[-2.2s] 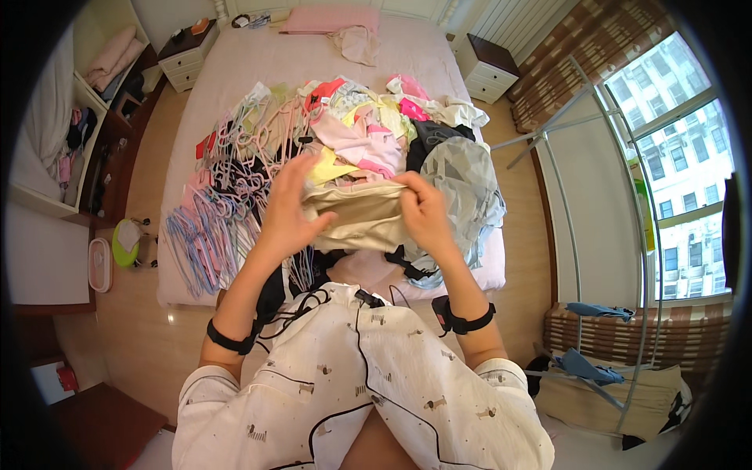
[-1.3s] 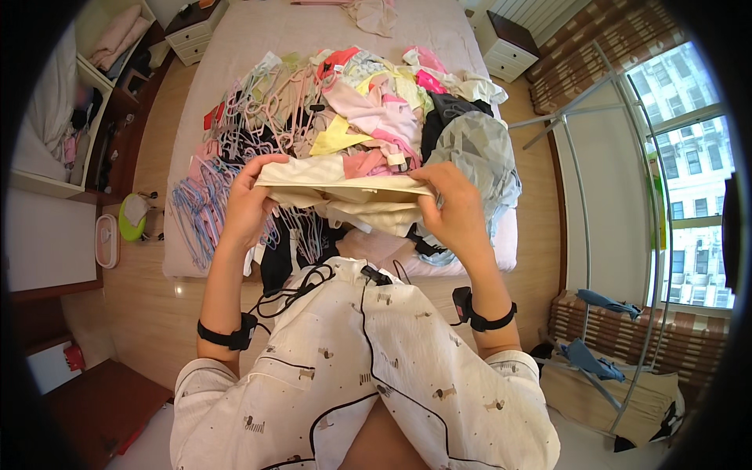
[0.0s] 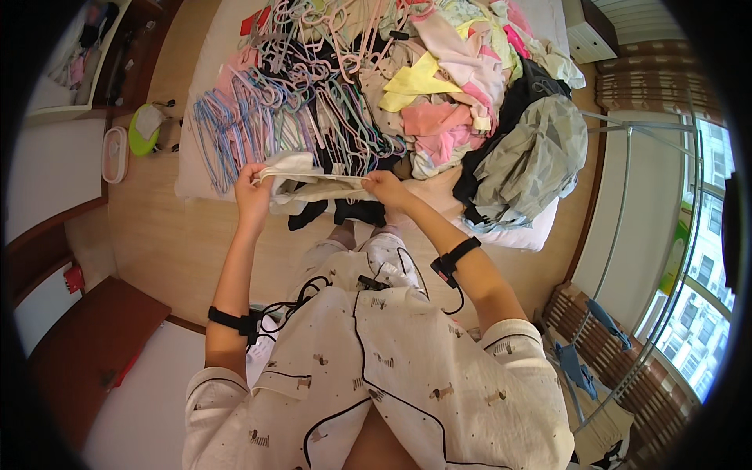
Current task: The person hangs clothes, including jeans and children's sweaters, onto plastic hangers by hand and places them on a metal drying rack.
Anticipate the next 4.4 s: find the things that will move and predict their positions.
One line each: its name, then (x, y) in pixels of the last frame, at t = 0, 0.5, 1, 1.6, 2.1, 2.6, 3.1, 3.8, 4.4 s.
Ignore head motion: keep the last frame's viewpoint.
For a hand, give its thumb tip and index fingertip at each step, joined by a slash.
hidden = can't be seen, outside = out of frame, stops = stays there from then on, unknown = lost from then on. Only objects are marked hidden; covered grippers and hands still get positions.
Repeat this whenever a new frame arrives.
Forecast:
cream baby romper: (311, 182) (307, 183) (303, 176) (273, 158) (278, 164) (300, 143) (341, 157) (455, 153) (445, 177)
thick pink plastic hanger: (367, 33) (367, 33) (367, 33) (358, 28) (396, 11) (430, 81) (461, 151) (508, 150) (457, 162)
left hand: (271, 173)/(267, 169) (267, 182)/(263, 179) (258, 162)/(255, 160) (237, 161)/(234, 158) (239, 166)/(237, 163) (248, 121)/(244, 126) (301, 88)/(294, 85) (469, 69)/(470, 44) (423, 121)/(444, 92)
right hand: (360, 182)/(364, 185) (361, 162)/(358, 163) (381, 137)/(379, 131) (340, 88)/(349, 64) (389, 41)/(393, 43) (510, 141)/(494, 139) (534, 226)/(516, 219) (546, 247)/(529, 238) (518, 231)/(500, 229)

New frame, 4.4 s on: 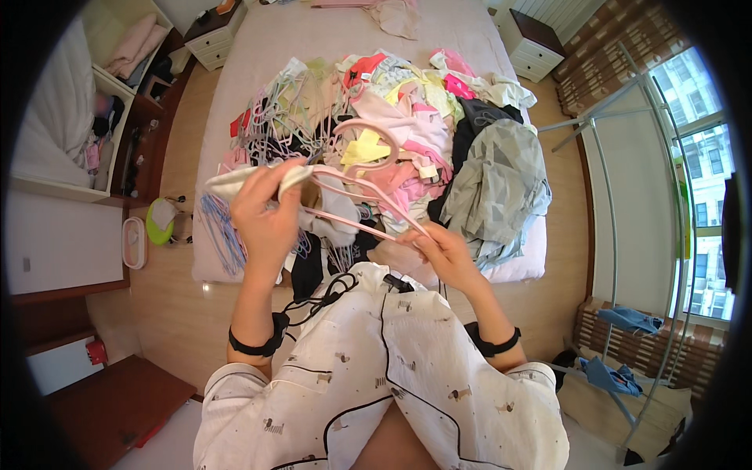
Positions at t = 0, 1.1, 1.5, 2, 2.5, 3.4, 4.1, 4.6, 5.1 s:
cream baby romper: (311, 206) (226, 286) (176, 265) (170, 250) (188, 233) (234, 194) (231, 205) (238, 202) (275, 215)
thick pink plastic hanger: (353, 200) (428, 128) (428, 136) stops
thin pink wire hanger: hidden hidden hidden hidden hidden (344, 212) (361, 204) (297, 209) (304, 213)
left hand: (289, 178)/(291, 158) (141, 301)/(141, 289) (141, 270)/(144, 264) (136, 252)/(140, 247) (150, 231)/(155, 227) (192, 171)/(198, 168) (193, 180)/(199, 176) (217, 172)/(220, 169) (251, 198)/(251, 194)
right hand: (423, 238)/(409, 241) (421, 180)/(431, 166) (317, 228)/(315, 222) (320, 231)/(324, 231) (340, 230)/(345, 231) (364, 211)/(366, 207) (367, 200)/(367, 196) (356, 201)/(354, 197) (342, 210)/(340, 207)

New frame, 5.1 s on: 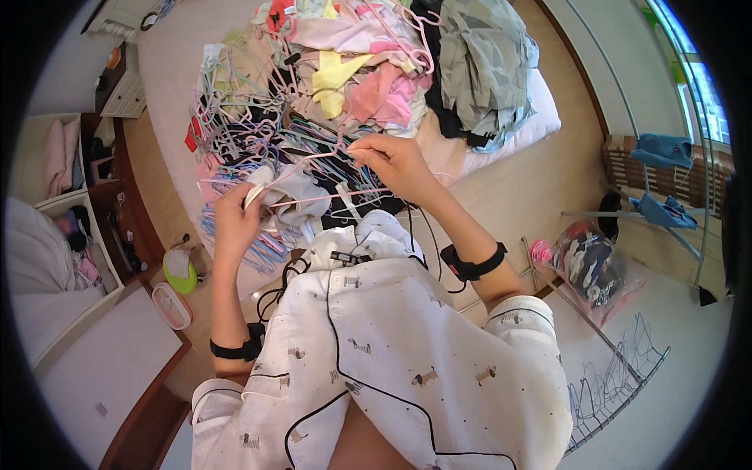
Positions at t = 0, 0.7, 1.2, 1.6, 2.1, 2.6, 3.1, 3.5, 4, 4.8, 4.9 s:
cream baby romper: (291, 196) (261, 205) (203, 240) (197, 261) (197, 233) (126, 214) (128, 246) (140, 203) (142, 238) (209, 251) (215, 236)
thin pink wire hanger: (323, 176) (256, 175) (199, 206) (205, 192) (206, 210) (201, 155) (180, 135) (222, 78) (223, 142) (227, 188) (210, 177)
left hand: (257, 195)/(254, 191) (192, 235)/(193, 234) (150, 286)/(151, 280) (154, 269)/(153, 265) (141, 222)/(141, 215) (92, 187)/(63, 166) unknown
right hand: (364, 151)/(359, 149) (395, 187)/(389, 190) (348, 129)/(339, 126) (287, 85)/(283, 79) (300, 214)/(287, 207) (327, 241)/(294, 225) (327, 239)/(293, 227) (302, 218)/(280, 211) (323, 209)/(313, 193) (299, 156)/(293, 140) (331, 147)/(325, 134)

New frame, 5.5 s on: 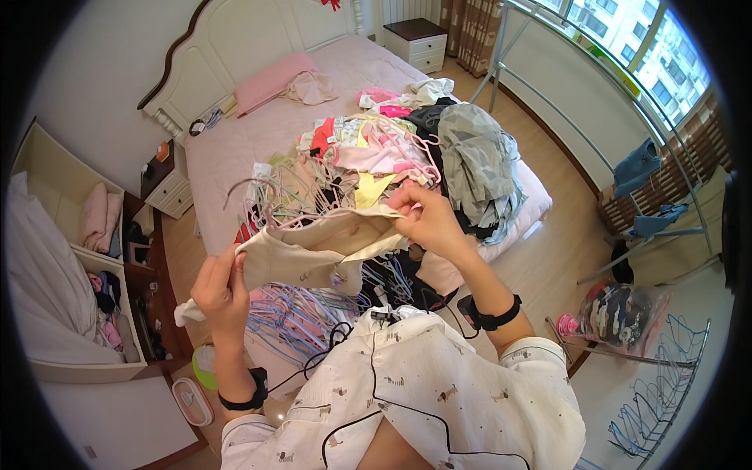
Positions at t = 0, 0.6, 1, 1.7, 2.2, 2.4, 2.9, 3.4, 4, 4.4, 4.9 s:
cream baby romper: (317, 253) (321, 259) (332, 252) (344, 265) (381, 284) (433, 283) (581, 227) (632, 164) (623, 156) (616, 165) (616, 165)
thin pink wire hanger: (308, 226) (309, 232) (331, 214) (330, 220) (355, 210) (418, 193) (583, 168) (649, 146) (639, 146) hidden hidden
left hand: (242, 254)/(236, 248) (259, 254)/(255, 250) (253, 245)/(251, 236) (269, 242)/(266, 239) (292, 212)/(287, 212) (347, 184)/(342, 183) (521, 145)/(521, 131) (588, 128)/(587, 122) (539, 118)/(537, 117) (486, 153)/(483, 155) (400, 217)/(400, 219)
right hand: (398, 224)/(395, 213) (381, 226)/(376, 213) (399, 212)/(400, 199) (414, 219)/(411, 209) (477, 251)/(463, 253) (519, 267)/(514, 258) (625, 244)/(614, 246) (657, 186)/(651, 185) (629, 161)/(628, 165) (577, 165)/(578, 161) (442, 197)/(440, 196)

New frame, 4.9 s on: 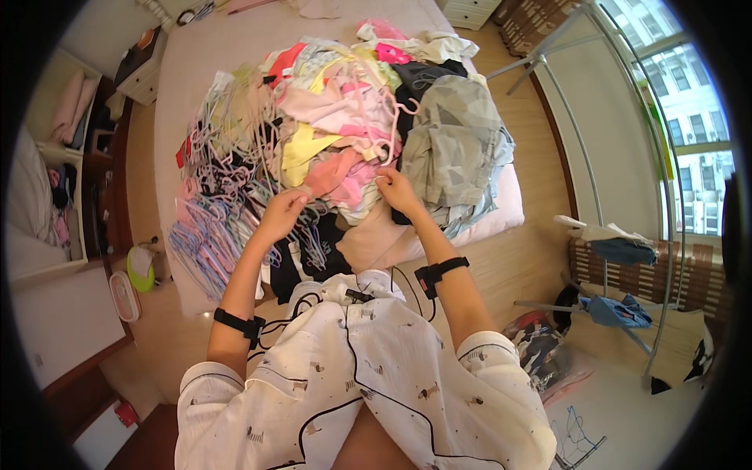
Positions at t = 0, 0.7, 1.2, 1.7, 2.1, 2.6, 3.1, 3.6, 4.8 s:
thick pink plastic hanger: (382, 117) (380, 121) (426, 137) (441, 143) (459, 124) (430, 95) (393, 124) (392, 171) (412, 182)
pink striped baby cardigan: (337, 109) (337, 109) (337, 109) (341, 113) (370, 109) (357, 189) (344, 187) (315, 187) (348, 189)
left hand: (305, 198)/(308, 198) (314, 223)/(317, 223) (360, 140)/(357, 127) (357, 137)/(351, 134) (383, 104)/(374, 111) (326, 126)/(307, 117) (286, 168)/(292, 160) (270, 145)/(275, 145) (355, 166)/(350, 135)
right hand: (380, 179)/(379, 175) (393, 153)/(390, 153) (447, 188)/(446, 181) (453, 184)/(451, 183) (444, 178)/(445, 169) (420, 157)/(424, 152) (402, 179)/(403, 176) (473, 213)/(456, 226) (454, 235)/(427, 238)

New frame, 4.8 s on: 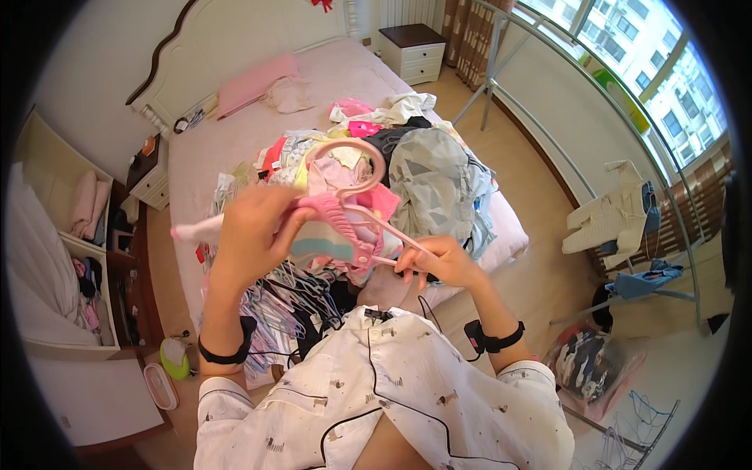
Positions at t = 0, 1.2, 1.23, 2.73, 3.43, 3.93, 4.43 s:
thick pink plastic hanger: (358, 217) (336, 208) (334, 206) (362, 163) (377, 129) (402, 135) (420, 153)
pink striped baby cardigan: (317, 235) (340, 231) (340, 231) (383, 203) (408, 190) (424, 198) (428, 189)
left hand: (310, 214)/(300, 194) (281, 214)/(273, 210) (280, 211)/(272, 208) (317, 188)/(308, 194) (326, 146)/(302, 163) (369, 143)/(352, 156) (411, 191)/(412, 189)
right hand: (417, 254)/(402, 266) (440, 201)/(433, 194) (441, 200)/(435, 193) (444, 177)/(454, 173) (488, 170)/(492, 159) (486, 164)/(489, 164) (428, 197)/(433, 192)

